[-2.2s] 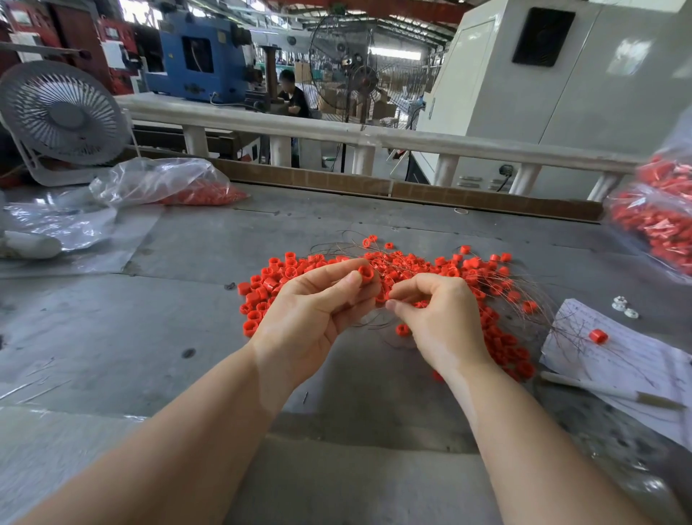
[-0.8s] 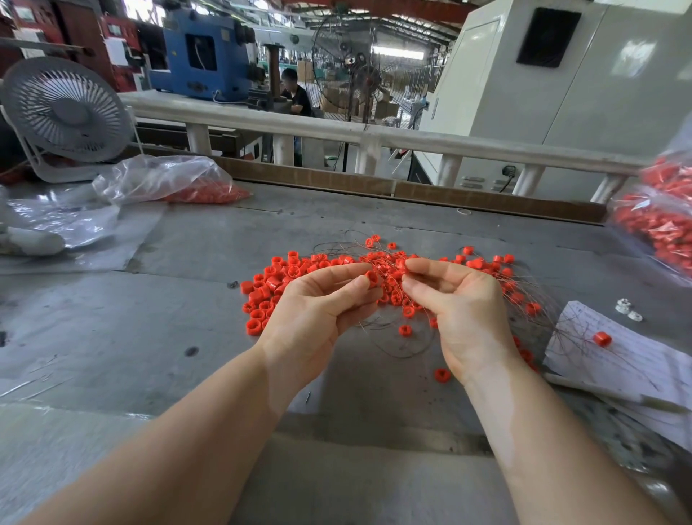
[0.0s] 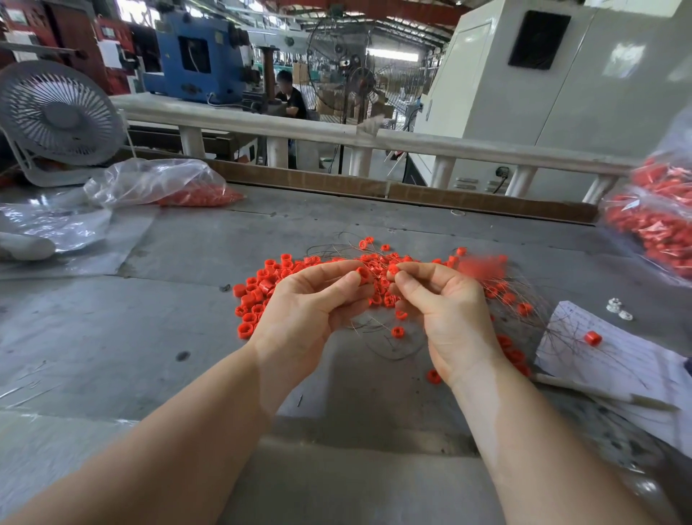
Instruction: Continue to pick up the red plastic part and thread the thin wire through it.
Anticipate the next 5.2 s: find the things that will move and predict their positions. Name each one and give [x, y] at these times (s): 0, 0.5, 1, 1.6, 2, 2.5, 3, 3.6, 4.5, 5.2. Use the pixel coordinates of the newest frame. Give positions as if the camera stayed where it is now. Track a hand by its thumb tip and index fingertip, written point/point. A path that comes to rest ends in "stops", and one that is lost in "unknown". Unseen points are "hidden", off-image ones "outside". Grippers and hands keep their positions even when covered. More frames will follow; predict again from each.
red hollow plastic cap: [364, 274] [386, 261] [377, 270] [377, 268] [380, 269] [382, 268] stops
red plastic insert with thin wire: [394, 270] [405, 263] [397, 265] [394, 265] [393, 265] [397, 261] [399, 258] [407, 258] [397, 260] [395, 264]
left hand: [361, 279]/[366, 268] [382, 264]/[392, 256] [372, 273]/[382, 262] [373, 272]/[385, 259] [375, 273]/[387, 261] [377, 274]/[394, 259] [375, 271]/[392, 256] stops
right hand: [390, 274]/[392, 269] [402, 270]/[402, 263] [395, 270]/[390, 259] [393, 269]/[393, 262] [389, 276]/[393, 262] [397, 264]/[392, 260] [399, 261]/[394, 263] [412, 259]/[408, 259] [395, 263]/[400, 258] [393, 268]/[394, 265]

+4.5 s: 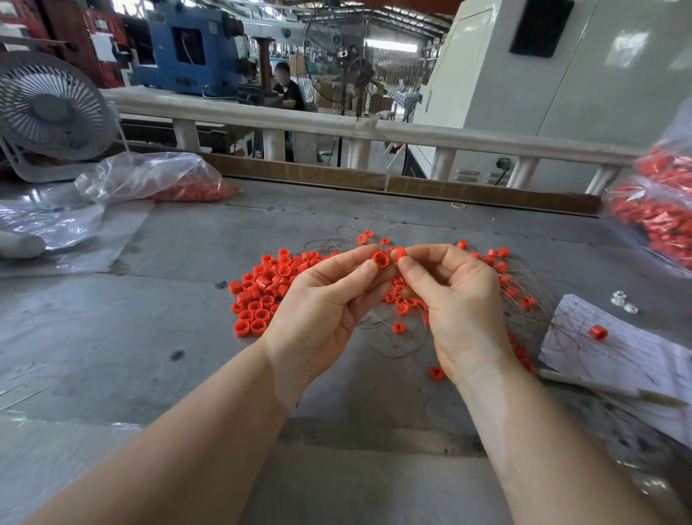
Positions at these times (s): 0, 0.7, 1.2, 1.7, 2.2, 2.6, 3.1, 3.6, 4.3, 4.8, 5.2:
right hand: [395, 257]/[401, 252] [394, 263]/[394, 259] [384, 265]/[387, 267] [385, 266]/[387, 267] [397, 260]/[399, 262] [398, 259]/[397, 261] [399, 260]/[398, 262] [394, 261]/[394, 263] [376, 267]/[378, 271] [393, 255]/[397, 251] [400, 259]/[400, 258]

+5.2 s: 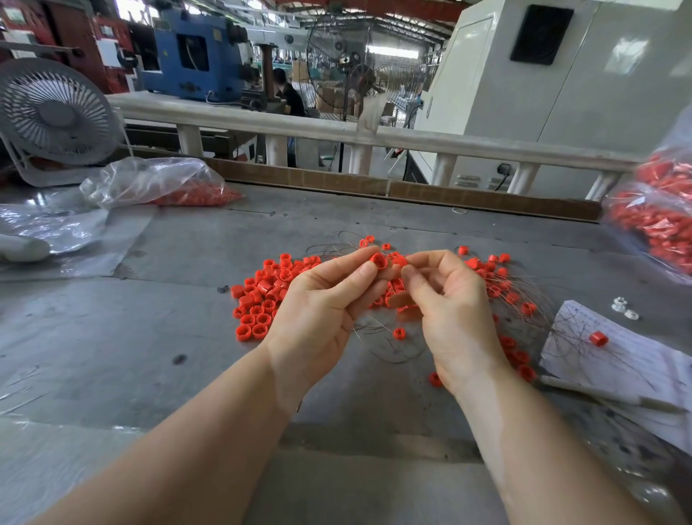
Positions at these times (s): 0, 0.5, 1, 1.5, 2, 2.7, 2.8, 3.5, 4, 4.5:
right hand: [400, 264]/[401, 264] [387, 265]/[390, 274] [391, 269]/[388, 273] [390, 268]/[389, 273] [386, 268]/[384, 276] [383, 271]/[382, 279] [382, 271]/[381, 279] [390, 262]/[392, 259] [391, 263]/[387, 262] [390, 265]/[388, 265]

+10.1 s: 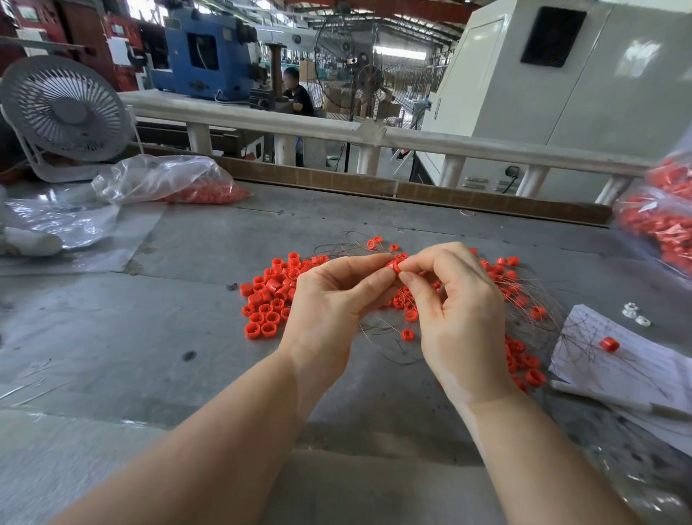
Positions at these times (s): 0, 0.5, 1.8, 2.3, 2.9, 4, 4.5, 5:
right hand: [405, 266]/[402, 271] [405, 268]/[401, 271] [409, 266]/[400, 267] [397, 283]/[397, 273] [406, 275]/[412, 275] [411, 272]/[407, 273] [399, 263]/[395, 253] [400, 259]/[397, 261]

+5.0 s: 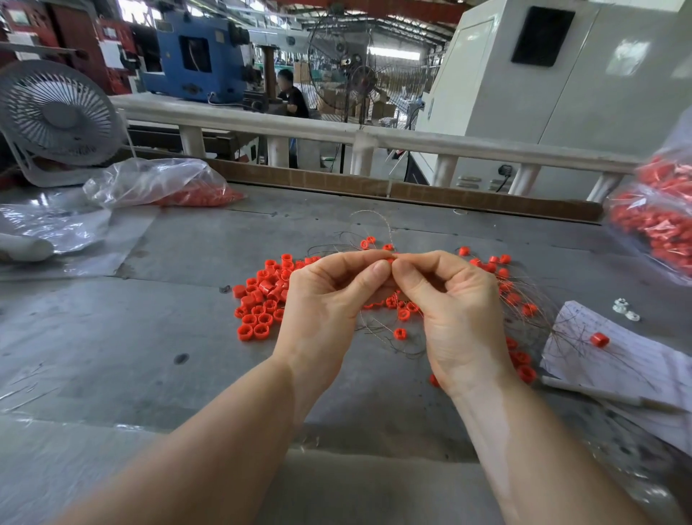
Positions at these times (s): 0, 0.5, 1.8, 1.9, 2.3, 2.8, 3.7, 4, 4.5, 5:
red hollow plastic cap: [389, 262] [388, 269] [371, 272] [371, 271] [377, 271] [387, 261] [392, 260] [392, 262] [396, 257] [381, 269]
red plastic insert with thin wire: [390, 261] [389, 268] [371, 271] [371, 270] [378, 270] [387, 260] [392, 259] [392, 261] [396, 255] [382, 268]
left hand: [390, 269]/[399, 256] [398, 280]/[402, 263] [377, 271]/[396, 269] [377, 273]/[398, 271] [375, 259]/[388, 275] [376, 268]/[405, 265] [393, 272]/[395, 264] [394, 272]/[392, 271] [395, 270]/[401, 248] [382, 274]/[397, 260]
right hand: [389, 259]/[386, 261] [394, 268]/[387, 266] [362, 276]/[372, 263] [367, 274]/[372, 267] [381, 275]/[373, 259] [383, 267]/[384, 248] [390, 264]/[385, 254] [387, 264]/[385, 261] [396, 267]/[408, 224] [384, 271]/[389, 243]

